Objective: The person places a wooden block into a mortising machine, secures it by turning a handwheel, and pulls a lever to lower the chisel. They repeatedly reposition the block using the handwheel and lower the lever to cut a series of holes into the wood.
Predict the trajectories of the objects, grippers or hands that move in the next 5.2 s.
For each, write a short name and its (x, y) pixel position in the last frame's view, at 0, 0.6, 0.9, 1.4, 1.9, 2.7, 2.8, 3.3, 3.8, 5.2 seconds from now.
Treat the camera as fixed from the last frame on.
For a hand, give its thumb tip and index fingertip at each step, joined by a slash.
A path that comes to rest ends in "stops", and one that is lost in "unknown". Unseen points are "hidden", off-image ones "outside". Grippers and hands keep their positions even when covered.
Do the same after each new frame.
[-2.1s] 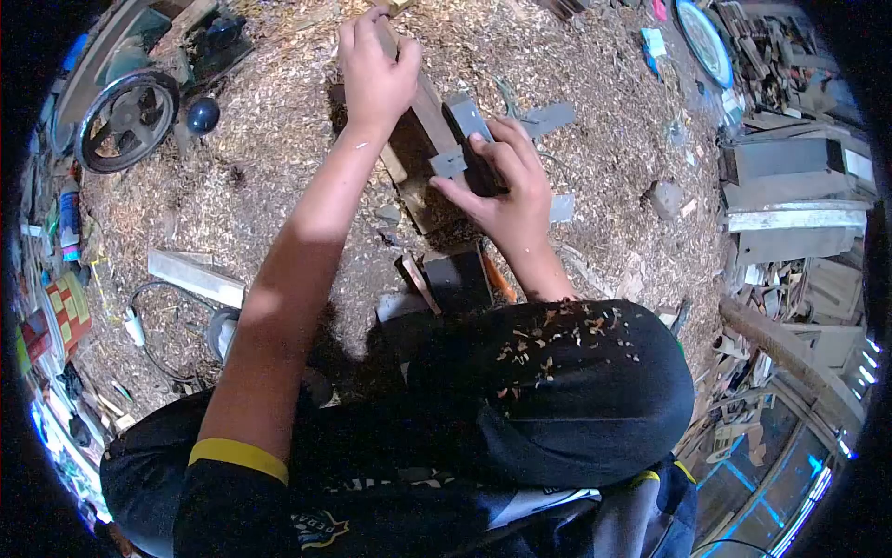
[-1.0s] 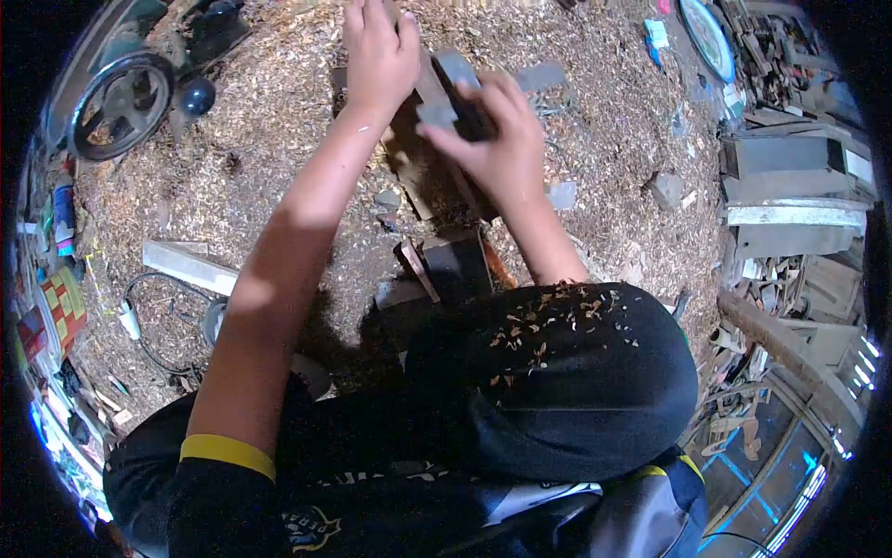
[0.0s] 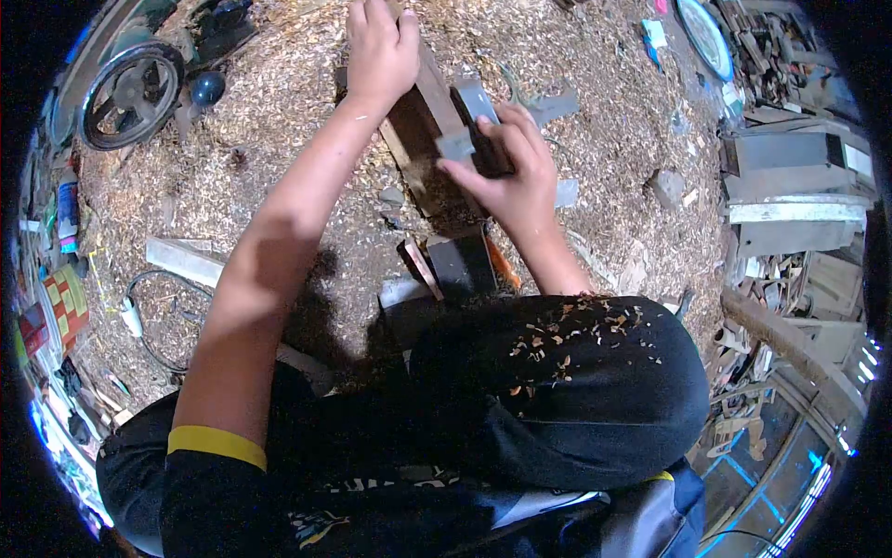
long dark wooden block: (438, 100) (437, 104) (447, 110) (444, 110) (447, 122) (435, 95) (437, 95) (433, 96) (445, 113) (438, 93)
wooden marking gauge: (482, 126) (461, 86) (478, 104) (521, 210) (512, 195) (477, 106) (477, 109) (446, 55) (454, 58) (487, 32)
left hand: (414, 15)/outside (405, 14)/outside (406, 15)/outside (403, 17)/outside (401, 17)/outside outside outside (339, 18)/(355, 7) (477, 169)/(417, 102) (443, 154)/(415, 104)
right hand: (448, 162)/(487, 124) (428, 121)/(467, 85) (454, 142)/(494, 106) (488, 252)/(531, 219) (475, 237)/(516, 203) (433, 133)/(478, 107) (433, 137)/(477, 104) (407, 77)/(442, 51) (438, 84)/(445, 47) (471, 87)/(497, 49)

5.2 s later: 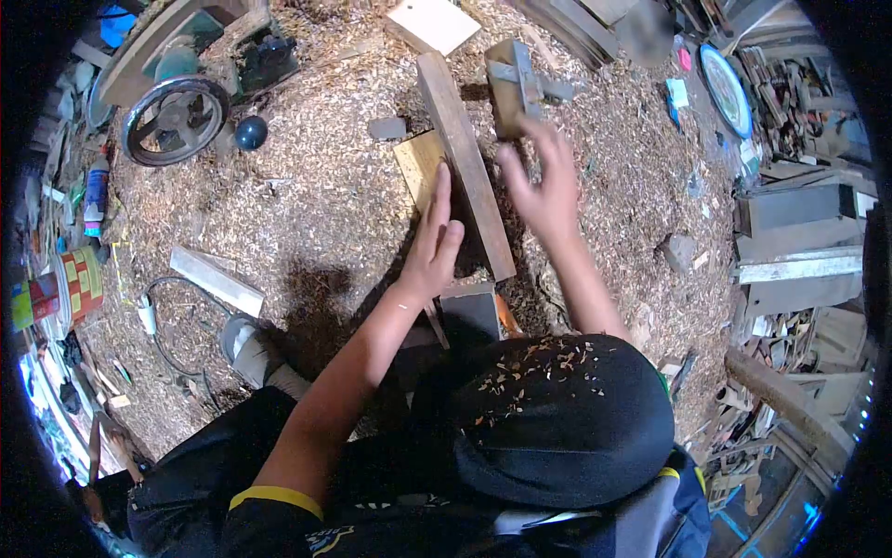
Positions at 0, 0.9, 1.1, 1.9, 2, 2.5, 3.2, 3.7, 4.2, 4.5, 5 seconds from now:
long dark wooden block: (464, 160) (450, 111) outside hidden hidden outside outside outside outside outside outside
metal vise handwheel: (176, 121) (176, 121) (176, 121) (176, 121) (176, 121) (176, 121) (176, 121) (176, 121) (176, 121) (176, 121) (165, 105)
left hand: (463, 221)/(442, 167) (229, 117)/outside unknown
right hand: (494, 158)/(522, 120) (584, 208)/(578, 122) (622, 137)/(613, 26) unknown

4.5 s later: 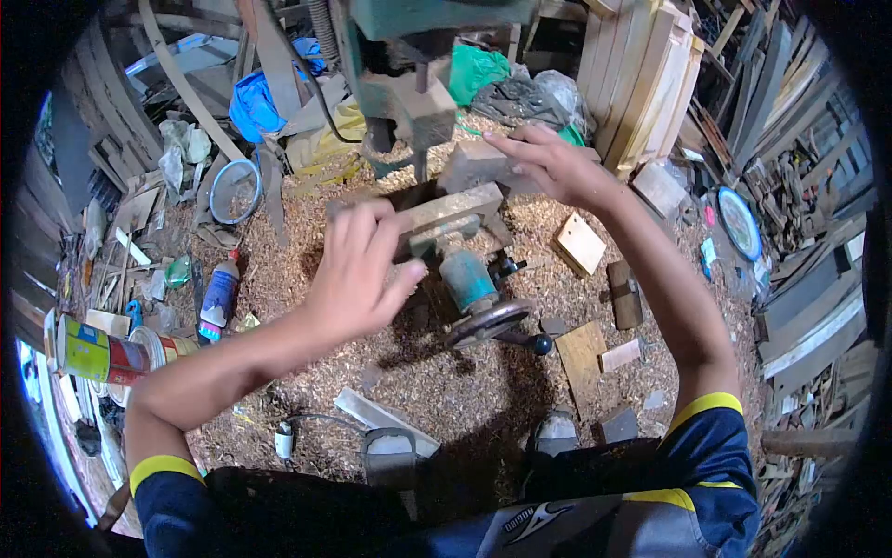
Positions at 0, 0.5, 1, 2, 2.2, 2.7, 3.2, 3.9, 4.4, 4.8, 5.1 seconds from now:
long dark wooden block: (509, 160) (520, 164) (498, 168) (496, 170) (499, 172) (496, 176) (489, 181) (494, 179) stops
left hand: (420, 266)/(404, 216) (546, 299)/(537, 274) (532, 345)/(547, 282) (529, 365)/(536, 306) (511, 371)/(517, 319) (520, 358)/(528, 313) (499, 352)/(512, 309) (410, 203)/(394, 183) stops
right hand: (521, 170)/(484, 136) (514, 168)/(472, 144) (500, 175)/(459, 157) (494, 176)/(456, 173) (495, 178)/(464, 174) (486, 181)/(451, 177) (482, 184)/(447, 180) (487, 182)/(453, 181) (492, 172)/(457, 178) (490, 177)/(464, 175) (516, 306)/(507, 278)

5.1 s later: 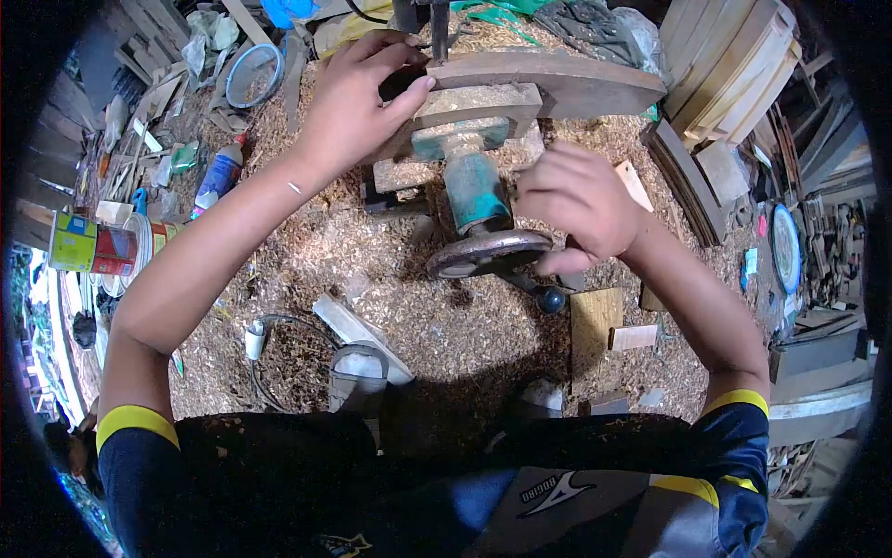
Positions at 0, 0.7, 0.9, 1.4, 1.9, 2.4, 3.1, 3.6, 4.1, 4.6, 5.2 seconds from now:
metal vise handwheel: (489, 254) (487, 256) (488, 257) (486, 257) (487, 258) (487, 258) (488, 255) (472, 257) (470, 258) (474, 255) (485, 254)
left hand: (427, 82)/(413, 58) (421, 83)/(409, 55) (423, 85)/(413, 50) (421, 80)/(405, 62) (421, 85)/(406, 64) (418, 84)/(411, 50) (418, 84)/(415, 45) (420, 86)/(409, 60) (421, 84)/(409, 56) (414, 121)/(407, 56) (416, 119)/(409, 52)
right hand: (531, 243)/(527, 202) (465, 290)/(442, 262) (502, 260)/(509, 222) (439, 256)/(488, 218) (558, 168)/(551, 147) (552, 80)/(530, 56) (521, 219)/(532, 213) (483, 279)/(496, 230) (457, 363)/(460, 271) (549, 278)/(539, 227) (484, 289)/(506, 237)

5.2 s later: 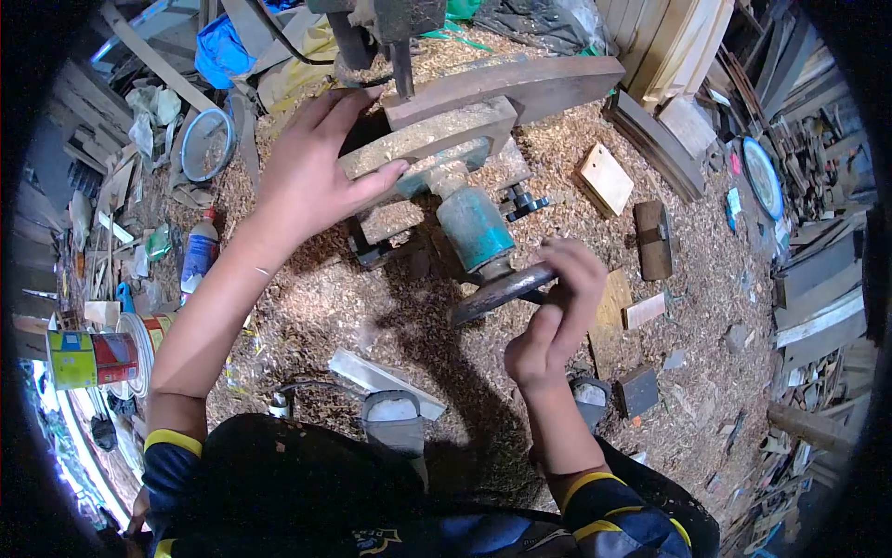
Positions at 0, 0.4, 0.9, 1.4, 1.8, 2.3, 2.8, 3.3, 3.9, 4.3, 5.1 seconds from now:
metal vise handwheel: (506, 293) (507, 289) (495, 297) (491, 298) (503, 292) (507, 293) (509, 279) stops
left hand: (394, 163)/(369, 93) (398, 161)/(368, 99) (394, 162)/(366, 99) (396, 164)/(371, 100) (394, 165)/(368, 100) (432, 280)/(416, 191) (540, 338)/(559, 264) (518, 321)/(557, 286) (514, 323)/(559, 282) (514, 323)/(556, 283) (503, 318)/(561, 283)
right hand: (519, 331)/(521, 269) (476, 302)/(540, 254) (448, 306)/(513, 267) (447, 316)/(520, 263) (444, 305)/(543, 252) (556, 210)/(566, 188) (535, 196)/(529, 205) (550, 195)/(535, 197) (542, 196)/(529, 207) (518, 212)/(531, 198) (524, 207)/(536, 198)

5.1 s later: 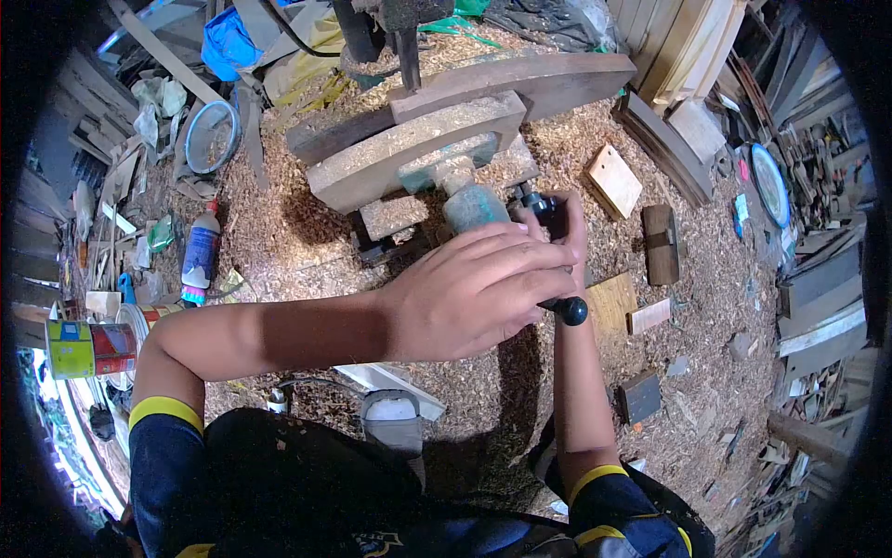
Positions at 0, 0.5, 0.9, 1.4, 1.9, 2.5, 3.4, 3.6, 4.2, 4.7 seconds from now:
left hand: (507, 321)/(569, 287) (507, 321)/(567, 284) (509, 319)/(568, 284) (507, 316)/(566, 285) (510, 317)/(570, 283) (508, 319)/(567, 284) (505, 318)/(567, 286) (513, 314)/(563, 279) (518, 316)/(485, 287) (521, 310)/(490, 280)
right hand: (531, 207)/(544, 198) (522, 209)/(540, 196) (519, 202)/(533, 206) (523, 206)/(526, 208) (521, 205)/(537, 203) (524, 206)/(529, 207) (528, 199)/(534, 200) (540, 203)/(544, 200) (530, 287)/(539, 271) (539, 287)/(543, 279)

